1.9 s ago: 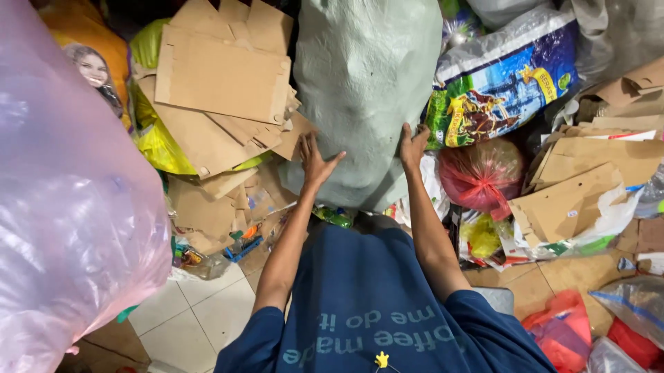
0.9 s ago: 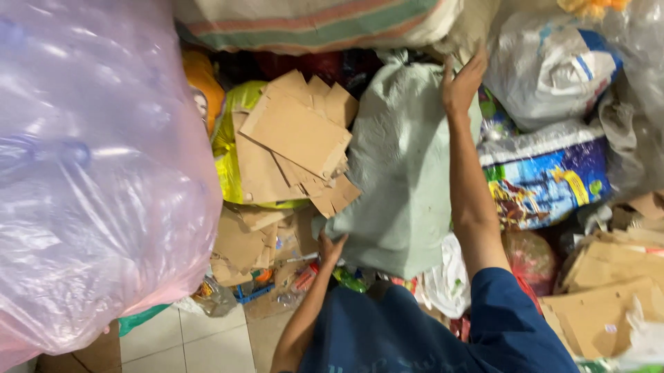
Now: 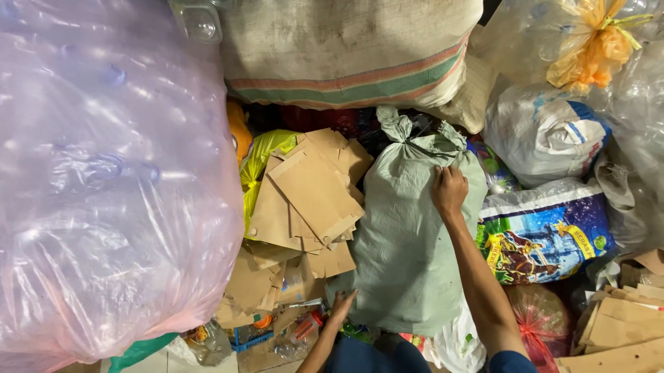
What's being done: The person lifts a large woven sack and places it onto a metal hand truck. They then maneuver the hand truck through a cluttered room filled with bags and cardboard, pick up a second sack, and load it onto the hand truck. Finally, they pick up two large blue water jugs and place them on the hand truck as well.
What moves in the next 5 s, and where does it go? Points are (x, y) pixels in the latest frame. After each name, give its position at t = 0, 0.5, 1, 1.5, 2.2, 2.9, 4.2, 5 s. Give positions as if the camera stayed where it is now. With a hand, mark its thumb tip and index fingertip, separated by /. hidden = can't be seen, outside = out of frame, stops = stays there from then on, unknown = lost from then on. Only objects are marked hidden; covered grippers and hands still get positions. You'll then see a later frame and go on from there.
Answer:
pale green woven sack tied with black string: (413, 230) (430, 240) (461, 292) outside outside outside outside outside
left hand: (358, 287)/(344, 287) (358, 275)/(350, 266) (374, 299)/(374, 294) (397, 354)/(391, 331) outside outside outside outside
right hand: (436, 168)/(440, 174) (460, 250)/(463, 260) (477, 327)/(477, 333) outside outside outside outside outside

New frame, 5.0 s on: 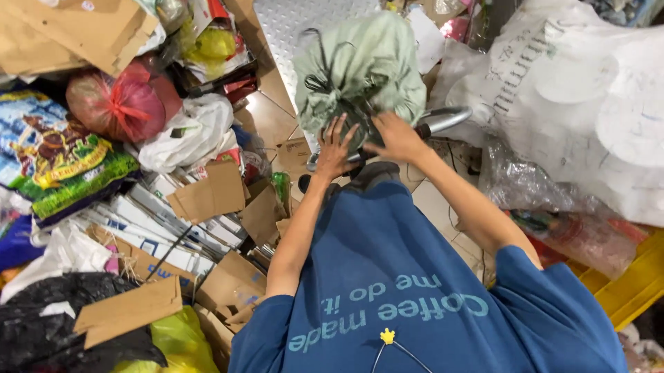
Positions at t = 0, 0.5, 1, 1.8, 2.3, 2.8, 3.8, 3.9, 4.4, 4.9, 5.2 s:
pale green woven sack tied with black string: (358, 78) (357, 78) (351, 87) (402, 110) (406, 123) (409, 135) (372, 130) (375, 127) (377, 110) (380, 113) (393, 125)
metal platform hand truck: (379, 140) (377, 139) (369, 138) (372, 146) (423, 150) (380, 173) (387, 170) (388, 162) (382, 134) (383, 142) (384, 155)
left hand: (361, 164)/(357, 125) (354, 155)/(360, 135) (357, 149)/(356, 143) (349, 155)/(347, 150) unknown
right hand: (367, 146)/(373, 117) (388, 150)/(381, 119) (388, 136)/(379, 117) (387, 147)/(380, 126) (392, 164)/(398, 164) (394, 174)/(386, 154) (402, 177)/(398, 149) (402, 167)/(397, 140) (399, 129)/(392, 110) (398, 139)/(395, 127) (401, 154)/(394, 137)

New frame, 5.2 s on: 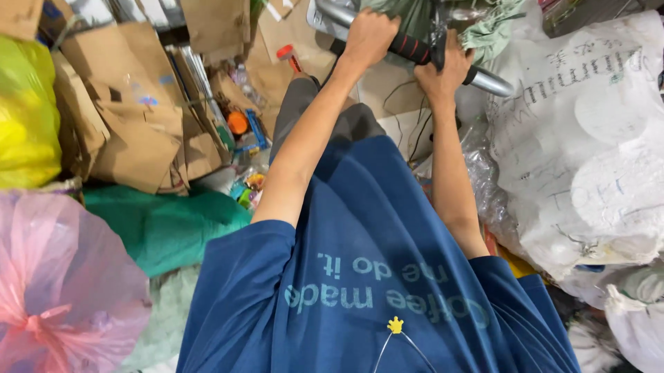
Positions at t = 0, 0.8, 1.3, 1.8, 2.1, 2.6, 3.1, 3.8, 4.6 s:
pale green woven sack tied with black string: (451, 19) (422, 76) (425, 120) (384, 125) (372, 123) (372, 129) (385, 139) (402, 151) (359, 229)
metal platform hand truck: (410, 48) (386, 117) (384, 147) (352, 162) (339, 163) (351, 160) (381, 128) (380, 187) (339, 247)
left hand: (381, 36)/(389, 27) (372, 102)/(374, 98) (363, 135)/(365, 134) (331, 152)/(336, 147) (315, 155)/(323, 148) (326, 160)/(336, 147) (360, 131)/(361, 125) (366, 194)/(364, 178) (327, 251)/(324, 238)
right hand: (427, 63)/(438, 36) (399, 123)/(406, 113) (397, 156)/(402, 144) (363, 174)/(371, 155) (349, 177)/(366, 151) (359, 179)/(374, 154) unknown

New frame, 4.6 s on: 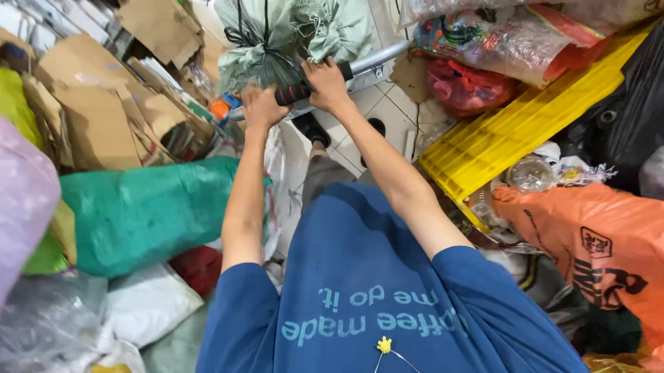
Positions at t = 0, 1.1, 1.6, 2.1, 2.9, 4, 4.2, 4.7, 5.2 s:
pale green woven sack tied with black string: (290, 39) (344, 170) (349, 221) (363, 261) (369, 306) (371, 348) (367, 350) (358, 346) (345, 366)
metal platform hand truck: (299, 91) (352, 216) (352, 262) (367, 298) (365, 339) outside outside (371, 366) outside
left hand: (289, 104)/(277, 92) (341, 223)/(330, 216) (343, 262)/(331, 256) (355, 295)/(348, 290) (353, 343)/(342, 337) outside/(344, 368) outside/(339, 371) outside/(330, 369) outside
right hand: (314, 87)/(306, 64) (358, 211)/(357, 193) (358, 254)/(357, 240) (371, 295)/(375, 285) (365, 332)/(368, 327) (364, 372)/(368, 368) outside/(365, 367) (348, 364)/(351, 362) outside

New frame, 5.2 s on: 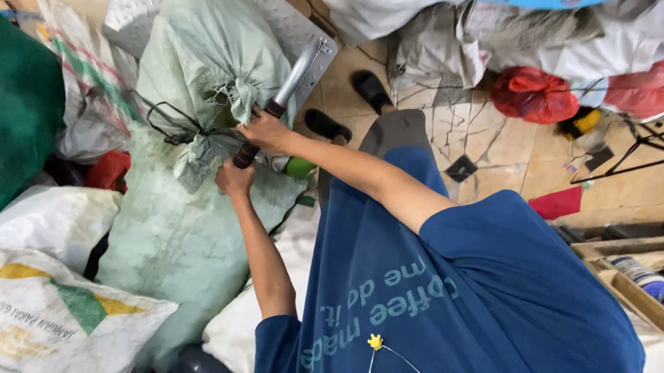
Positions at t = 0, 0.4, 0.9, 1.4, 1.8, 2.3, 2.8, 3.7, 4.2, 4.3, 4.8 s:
pale green woven sack tied with black string: (207, 83) (250, 93) (302, 112) (356, 136) (384, 159) (427, 184) (461, 197) (479, 209) (478, 211) (481, 210) (492, 207)
metal platform hand truck: (272, 109) (302, 119) (350, 132) (410, 152) (440, 175) (488, 198) (505, 231) (457, 203) stops
left hand: (253, 159)/(238, 159) (277, 177)/(265, 177) (330, 188)/(317, 189) (383, 197)/(368, 199) (410, 217)/(397, 220) (445, 231)/(429, 230) (480, 237)/(464, 235) (489, 223)/(463, 230) (506, 218)/(498, 214) (506, 220)/(499, 216) (531, 225)/(516, 221)
right hand: (255, 137)/(240, 126) (274, 156)/(271, 151) (331, 171)/(325, 162) (391, 179)/(377, 172) (421, 198)/(406, 190) (469, 221)/(453, 211) (506, 224)/(489, 218) (508, 220)/(499, 203) (482, 217)/(472, 217) (483, 220)/(471, 219) (480, 208)/(473, 197)

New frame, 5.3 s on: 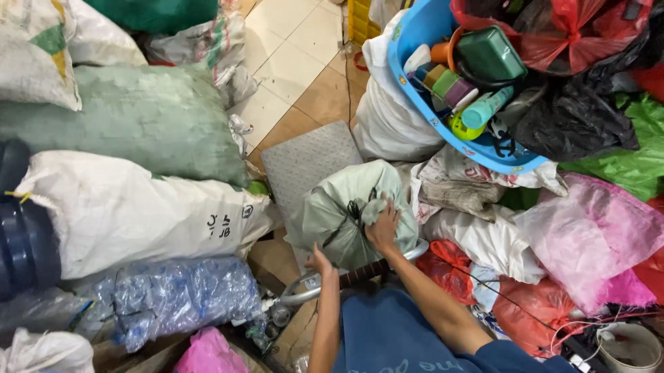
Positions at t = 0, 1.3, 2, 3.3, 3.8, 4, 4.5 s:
pale green woven sack tied with black string: (353, 212) (371, 215) (367, 218) (369, 212) (364, 212) (362, 213) (320, 210)
left hand: (315, 241)/(306, 255) (334, 231)/(332, 251) (332, 236)/(328, 251) (349, 234)/(343, 238) (345, 234)/(340, 241) (328, 233)/(339, 242) (291, 262)/(315, 243)
right hand: (367, 220)/(374, 199) (376, 218)/(384, 197) (370, 222)/(377, 210) (399, 216)/(418, 201) (393, 213)/(410, 192) (386, 212)/(394, 193) (308, 216)/(298, 195)

